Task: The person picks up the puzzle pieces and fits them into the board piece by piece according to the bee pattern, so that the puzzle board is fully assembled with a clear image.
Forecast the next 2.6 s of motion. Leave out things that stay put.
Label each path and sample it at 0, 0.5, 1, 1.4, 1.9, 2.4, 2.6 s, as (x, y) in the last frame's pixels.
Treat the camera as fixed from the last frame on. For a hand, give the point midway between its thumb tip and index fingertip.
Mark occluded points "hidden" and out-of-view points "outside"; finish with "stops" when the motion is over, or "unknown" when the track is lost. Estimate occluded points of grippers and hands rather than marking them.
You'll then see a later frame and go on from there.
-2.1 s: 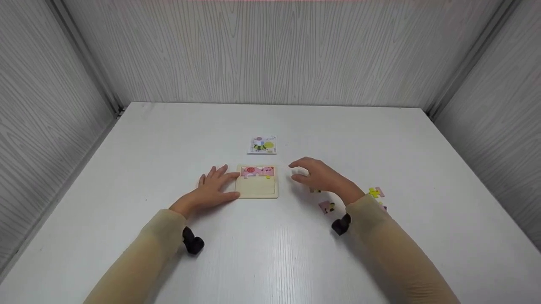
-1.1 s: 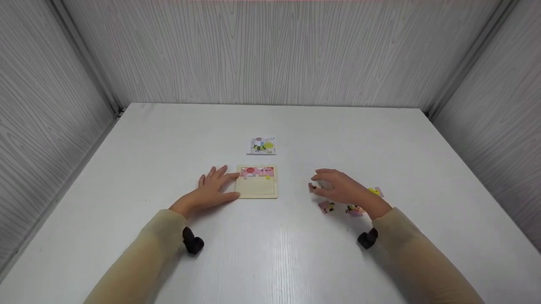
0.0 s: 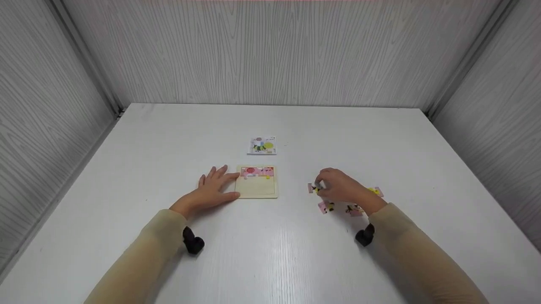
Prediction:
pink puzzle piece with white wing and bee stripes: (314, 188) (311, 185) (297, 183) (288, 182) (276, 182) (268, 182) hidden
right hand: (313, 185) (310, 181) (297, 181) (287, 180) (276, 180) (268, 181) unknown

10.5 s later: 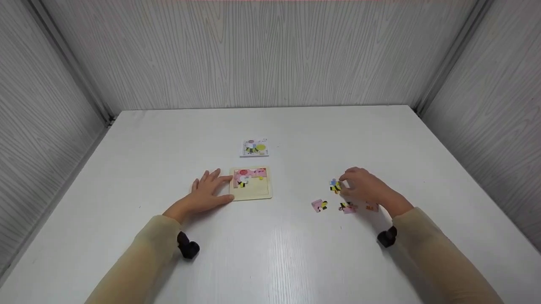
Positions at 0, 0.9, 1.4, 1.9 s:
blue, yellow and black striped puzzle piece: (336, 187) (332, 185) (322, 181) hidden
right hand: (337, 183) (333, 183) (323, 179) unknown

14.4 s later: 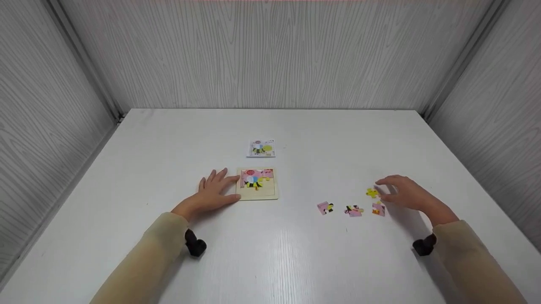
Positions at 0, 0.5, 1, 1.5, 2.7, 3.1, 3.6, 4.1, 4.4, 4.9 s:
yellow and pink puzzle piece: (374, 193) (373, 192) (371, 189) (357, 184) hidden (305, 179) (290, 178) (278, 179) (271, 181) (267, 181)
right hand: (375, 187) (374, 189) (371, 186) (358, 182) unknown

